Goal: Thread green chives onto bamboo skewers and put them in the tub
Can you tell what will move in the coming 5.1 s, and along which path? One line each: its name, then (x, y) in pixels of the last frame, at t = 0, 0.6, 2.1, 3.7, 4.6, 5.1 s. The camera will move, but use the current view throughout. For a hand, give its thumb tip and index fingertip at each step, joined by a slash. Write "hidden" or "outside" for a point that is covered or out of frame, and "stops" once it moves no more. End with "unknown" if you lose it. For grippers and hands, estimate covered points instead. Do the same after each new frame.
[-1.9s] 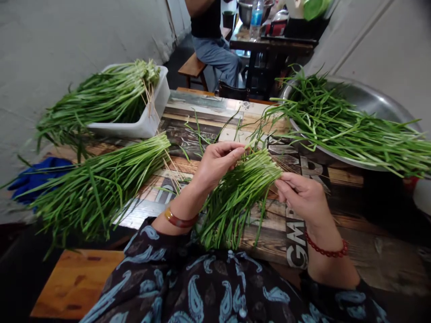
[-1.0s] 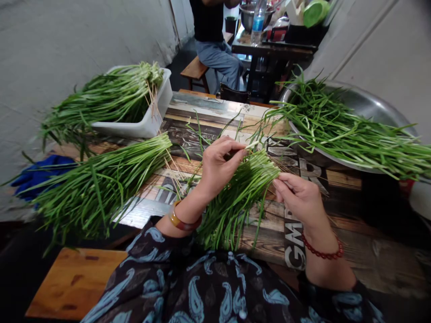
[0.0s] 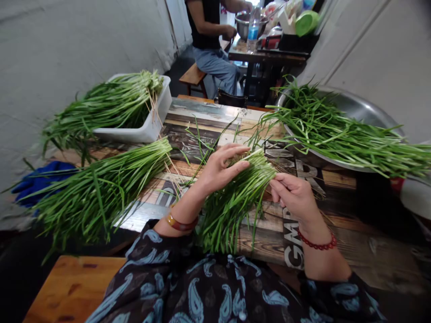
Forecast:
bamboo skewer threaded with chives: (237, 193) (236, 201) (224, 221) (150, 246) (129, 177) (120, 176)
left hand: (250, 163)/(251, 159) (257, 168)/(253, 175) (208, 189)/(221, 197) unknown
right hand: (269, 182)/(265, 186) (282, 180)/(272, 183) (267, 187)/(263, 190) unknown

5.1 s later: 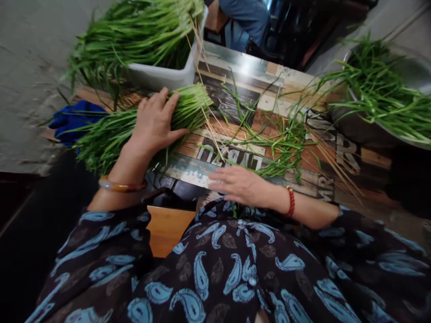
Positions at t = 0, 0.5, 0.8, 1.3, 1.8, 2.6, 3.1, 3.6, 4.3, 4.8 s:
loose chive scraps: (283, 144) (283, 144) (283, 144) (283, 144) (283, 144) (283, 144) (286, 128) (282, 134) (280, 130) (299, 125)
bunch of bare bamboo skewers: (330, 157) (330, 157) (330, 157) (330, 157) (330, 157) (330, 153) (326, 155) (334, 147) (340, 160) (340, 160)
left hand: (192, 133)/(179, 95) (194, 169)/(195, 143) (211, 199)/(216, 180) (206, 185)/(210, 169) (260, 200)/(271, 184) (282, 155)/(284, 150) (284, 162)/(291, 158) (258, 170)/(262, 165) unknown
right hand: (224, 198)/(211, 187) (271, 181)/(258, 168) (245, 229)/(235, 228) (398, 111)/(374, 120) (324, 154)/(325, 140) (335, 146)/(323, 138) (333, 159)/(327, 160) (351, 159)/(344, 158) (275, 145)/(268, 137) (264, 135)/(260, 128)

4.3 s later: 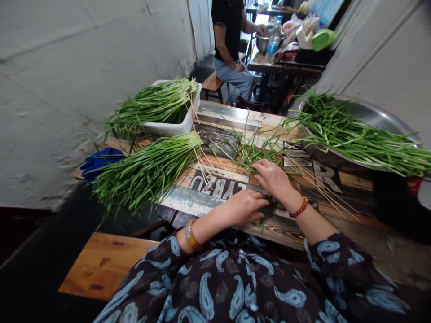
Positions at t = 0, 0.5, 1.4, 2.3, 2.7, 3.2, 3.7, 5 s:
loose chive scraps: (259, 161) (271, 158) (280, 150) (357, 147) stops
handful of loose chives: hidden hidden hidden hidden hidden (361, 127) (364, 126) (367, 118)
right hand: (258, 174)/(252, 167) (246, 166)/(243, 161) (269, 170)/(265, 161) (386, 140)/(388, 135) (400, 124)/(400, 121) (384, 144)/(382, 136) (402, 126)/(396, 120) (358, 141)/(361, 122)

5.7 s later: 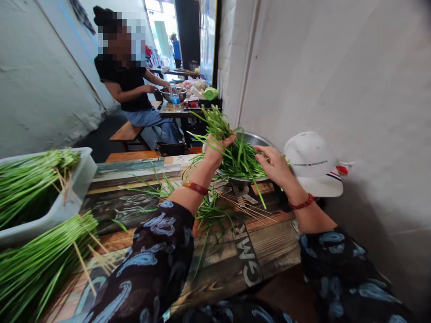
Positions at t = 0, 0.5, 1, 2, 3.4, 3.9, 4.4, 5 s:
handful of loose chives: (228, 145) (176, 79) (182, 142) (189, 212) (181, 202) stops
left hand: (237, 136)/(233, 133) (182, 65)/(180, 60) unknown
right hand: (254, 157)/(249, 149) (240, 174)/(247, 181) (245, 174)/(245, 177) (229, 203)/(223, 197) (201, 234)/(193, 226) outside (132, 292)/(126, 286) (158, 262)/(155, 261)

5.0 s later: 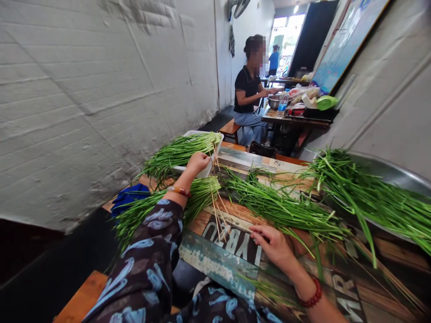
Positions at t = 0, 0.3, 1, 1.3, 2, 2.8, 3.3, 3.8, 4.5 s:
bamboo skewer threaded with chives: hidden hidden hidden hidden (287, 274) (281, 254) (285, 252) (284, 251) (278, 261)
left hand: (212, 159)/(210, 163) (211, 153)/(210, 155) (273, 206)/(275, 210) (290, 227)/(295, 218) (316, 249)/(300, 244) (300, 229)/(296, 236) (300, 232)/(293, 245) (299, 226)/(296, 235) (284, 197)/(285, 195)
right hand: (254, 234)/(248, 231) (254, 235)/(247, 232) (279, 208)/(275, 202) (304, 217)/(297, 214) (335, 262)/(320, 253) (310, 239)/(305, 244) (311, 241)/(306, 248) (309, 243)/(303, 242) (299, 237)/(299, 246)

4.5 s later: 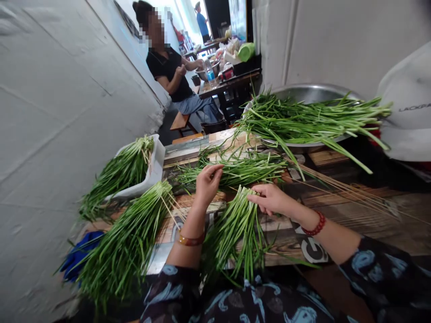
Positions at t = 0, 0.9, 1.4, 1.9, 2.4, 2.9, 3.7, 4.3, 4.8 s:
bamboo skewer threaded with chives: (237, 229) (240, 229) (238, 228) (238, 225) (240, 224) stops
left hand: (223, 171)/(226, 168) (234, 177)/(234, 179) (232, 180)/(233, 181) (235, 185)/(238, 187) (239, 185)/(238, 191) (245, 189)/(243, 193) stops
right hand: (247, 198)/(252, 204) (252, 200)/(248, 198) (252, 202)/(246, 200) (253, 200)/(249, 200) (255, 196)/(252, 198) (254, 198)/(246, 194) stops

